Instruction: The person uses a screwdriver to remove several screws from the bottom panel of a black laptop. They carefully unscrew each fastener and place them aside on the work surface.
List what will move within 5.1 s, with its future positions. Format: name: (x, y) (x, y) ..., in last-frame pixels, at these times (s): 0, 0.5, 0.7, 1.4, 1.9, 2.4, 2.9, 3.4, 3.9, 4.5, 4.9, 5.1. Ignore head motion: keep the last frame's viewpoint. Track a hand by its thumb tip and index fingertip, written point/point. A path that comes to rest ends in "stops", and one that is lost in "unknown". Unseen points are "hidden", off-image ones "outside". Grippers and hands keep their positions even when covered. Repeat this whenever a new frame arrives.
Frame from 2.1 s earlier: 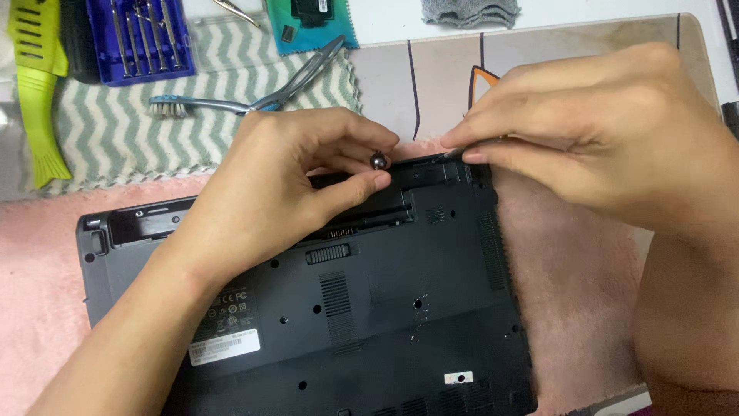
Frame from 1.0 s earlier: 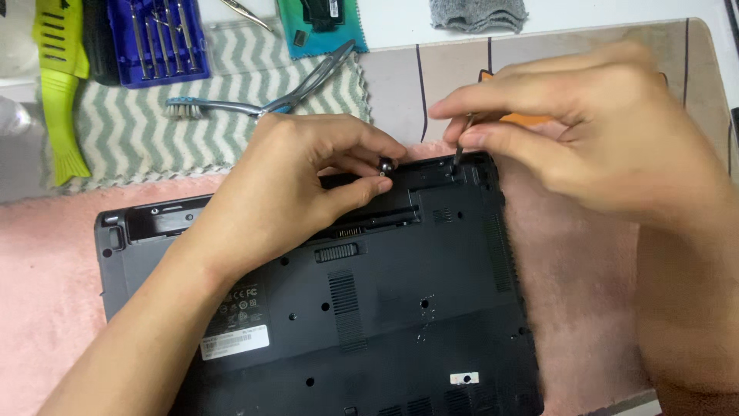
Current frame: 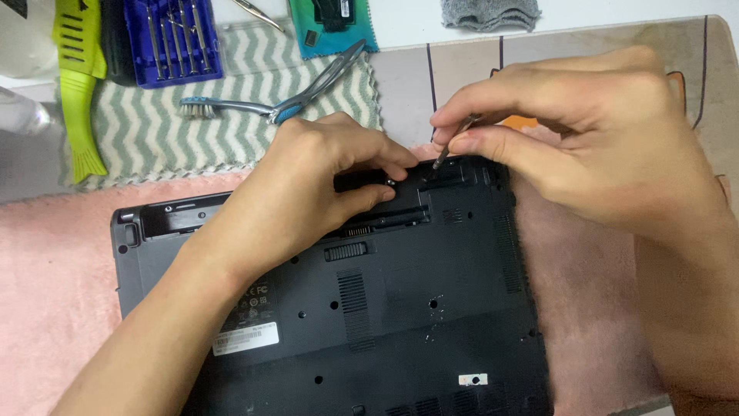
small silver precision screwdriver: (453, 141) (433, 155) (439, 151) (501, 105) (503, 105) (447, 140) (464, 124) (455, 116) (448, 136) (486, 105) (510, 110) (510, 112)
small dark oval magnet: (390, 181) (391, 185) (393, 190) (412, 160) (407, 152) (407, 141) (426, 127) (411, 123) (402, 131) (427, 106) (444, 112) (445, 113)
left hand: (392, 198)/(415, 166) (391, 206)/(415, 168) (389, 210)/(414, 172) (413, 179)/(425, 159) (406, 171)/(413, 154) (401, 155)/(415, 141) (385, 130)/(393, 126) (384, 160)/(426, 115) (386, 140)/(406, 124) (212, 42)/(243, 47) (219, 27)/(234, 51) (218, 24)/(250, 37)
right hand: (450, 139)/(443, 125) (431, 148)/(430, 140) (434, 148)/(431, 137) (513, 94)/(539, 63) (549, 37)/(523, 15) (412, 182)/(405, 128) (423, 157)/(416, 121) (420, 138)/(404, 110) (399, 140)/(394, 122) (428, 127)/(429, 102) (443, 132)/(446, 106) (442, 133)/(450, 106)

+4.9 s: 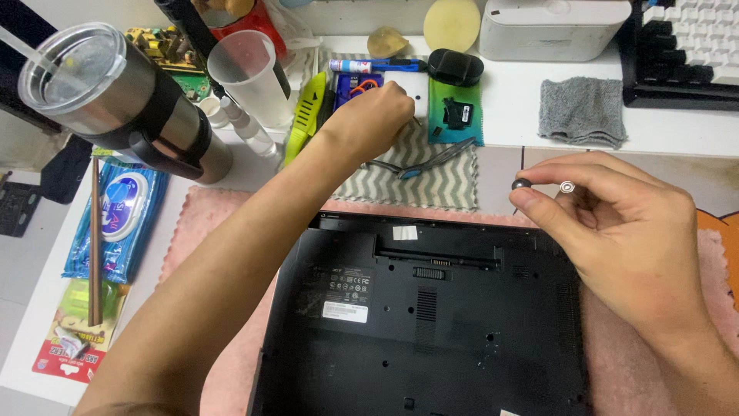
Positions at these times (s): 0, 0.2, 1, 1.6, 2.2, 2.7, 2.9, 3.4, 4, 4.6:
small silver precision screwdriver: (566, 190) (566, 190) (571, 187) (490, 217) (650, 217) (620, 222) (614, 221) (610, 221) (618, 224) (629, 209)
small dark oval magnet: (521, 184) (521, 184) (528, 181) (453, 233) (508, 215) (560, 197) (568, 212) (572, 226) hidden hidden
left hand: (384, 117)/(387, 132) (383, 116)/(399, 125) (388, 108)/(393, 116) (452, 186)/(487, 215) (544, 205)/(535, 239) (584, 205)/(568, 207) (584, 222)/(589, 206) (583, 238)/(593, 225) (553, 197)/(588, 195) (625, 218)/(645, 200)
right hand: (519, 196)/(523, 181) (518, 196)/(525, 181) (525, 188)/(533, 174) (489, 222)/(482, 199) (642, 202)/(622, 197) (600, 212)/(600, 201) (589, 222)/(614, 196) (590, 214)/(605, 217) (596, 217)/(598, 214) (593, 220)/(595, 216)

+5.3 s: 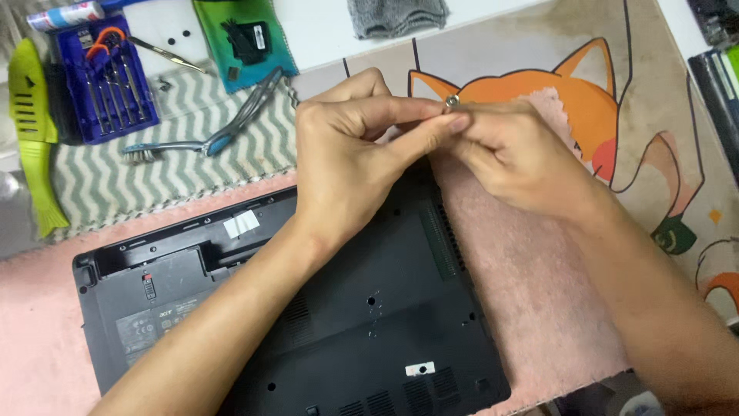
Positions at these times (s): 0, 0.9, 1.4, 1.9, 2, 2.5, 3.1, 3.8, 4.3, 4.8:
small silver precision screwdriver: (449, 106) (442, 129) (439, 132) (452, 116) (450, 111) (442, 116) (472, 99) (475, 118) (443, 147) (446, 146)
left hand: (454, 116)/(444, 98) (352, 105)/(373, 71) (398, 120)/(411, 77) (423, 151)/(451, 128) (418, 145)/(441, 129) (419, 147)/(435, 137) (422, 142)/(440, 137) (400, 120)/(406, 103) (414, 151)/(410, 126) (416, 146)/(411, 130)
right hand: (440, 126)/(478, 155) (438, 126)/(470, 94) (437, 125)/(461, 99) (438, 122)/(469, 75) (443, 119)/(472, 67) (444, 120)/(453, 62) (466, 105)/(491, 40) (475, 100)/(514, 71) (424, 156)/(454, 134) (420, 154)/(456, 135)

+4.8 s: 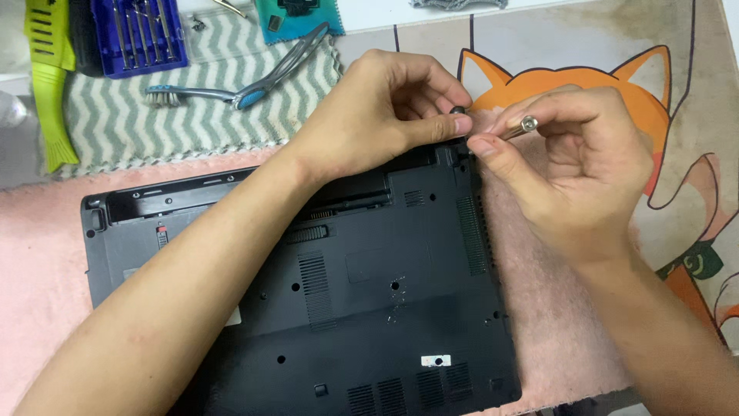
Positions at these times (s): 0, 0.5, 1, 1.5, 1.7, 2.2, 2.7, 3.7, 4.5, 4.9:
small silver precision screwdriver: (508, 134) (498, 145) (507, 144) (490, 147) (485, 149) hidden hidden hidden (551, 121) (517, 172)
small dark oval magnet: (458, 112) (456, 112) (455, 106) (448, 112) (445, 115) (439, 115) (434, 138) (455, 147) (472, 126) (464, 117)
left hand: (473, 129)/(468, 112) (470, 127)/(465, 112) (468, 122)/(465, 106) (465, 128)/(458, 115) (462, 129)/(456, 116) (462, 135)/(450, 124) (444, 153)/(460, 142) (456, 160)/(483, 141) (463, 142)/(494, 118) (461, 140)/(478, 96)
right hand: (474, 139)/(525, 123) (463, 145)/(495, 133) (471, 143)/(477, 142) (481, 146)/(497, 148) (453, 167)/(488, 129) (521, 135)/(503, 126) (463, 175)/(531, 134) (477, 151)/(555, 147) (539, 144)/(549, 129) (511, 180)/(524, 174)

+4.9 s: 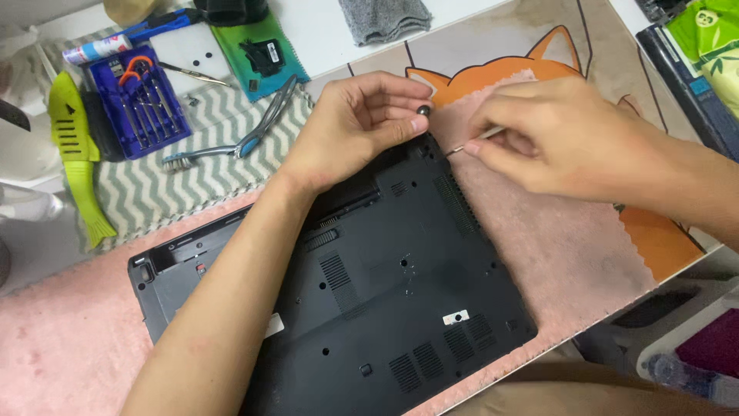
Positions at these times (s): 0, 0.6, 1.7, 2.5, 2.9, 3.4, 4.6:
small silver precision screwdriver: (476, 141) hidden (443, 144) (454, 132) (468, 129) (462, 120) (466, 123)
small dark oval magnet: (424, 111) hidden (413, 120) (422, 143) (422, 145) (424, 145) (432, 138)
left hand: (426, 128)/(429, 94) (421, 114)/(426, 102) (417, 125)/(425, 111) (428, 152)/(435, 145) (428, 154)/(444, 143) (428, 154)/(442, 142) (433, 149)/(451, 140)
right hand: (473, 148)/(481, 141) (445, 152)/(477, 140) (455, 149)/(481, 132) (460, 149)/(464, 128) (458, 149)/(443, 148) (468, 110)/(462, 116) (469, 131)/(448, 130)

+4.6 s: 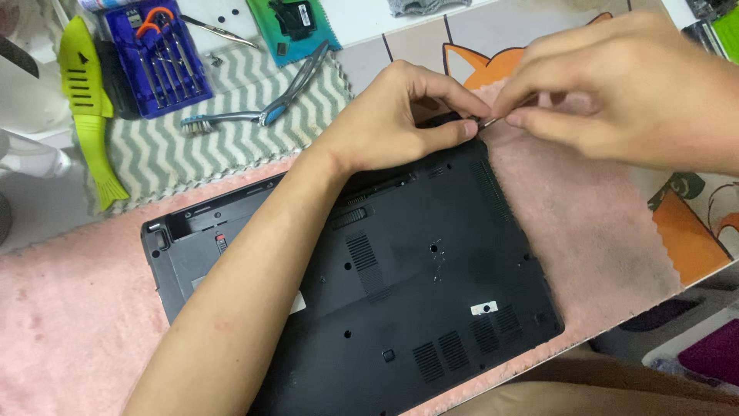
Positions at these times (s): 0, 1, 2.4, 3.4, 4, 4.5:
small silver precision screwdriver: (514, 107) (451, 74) (65, 227) (41, 232) (41, 218) (39, 234)
small dark oval magnet: (476, 121) hidden (72, 263) (73, 259) (68, 256) (63, 259)
left hand: (476, 133)/(497, 124) (259, 160)/(263, 113) (90, 277)/(50, 228) (89, 271)/(65, 230) (80, 266)/(69, 231) (77, 268)/(61, 233)
right hand: (516, 117)/(492, 114) (487, 4)/outside (50, 243)/(40, 227) (52, 223)/outside (50, 224)/outside (42, 216)/outside

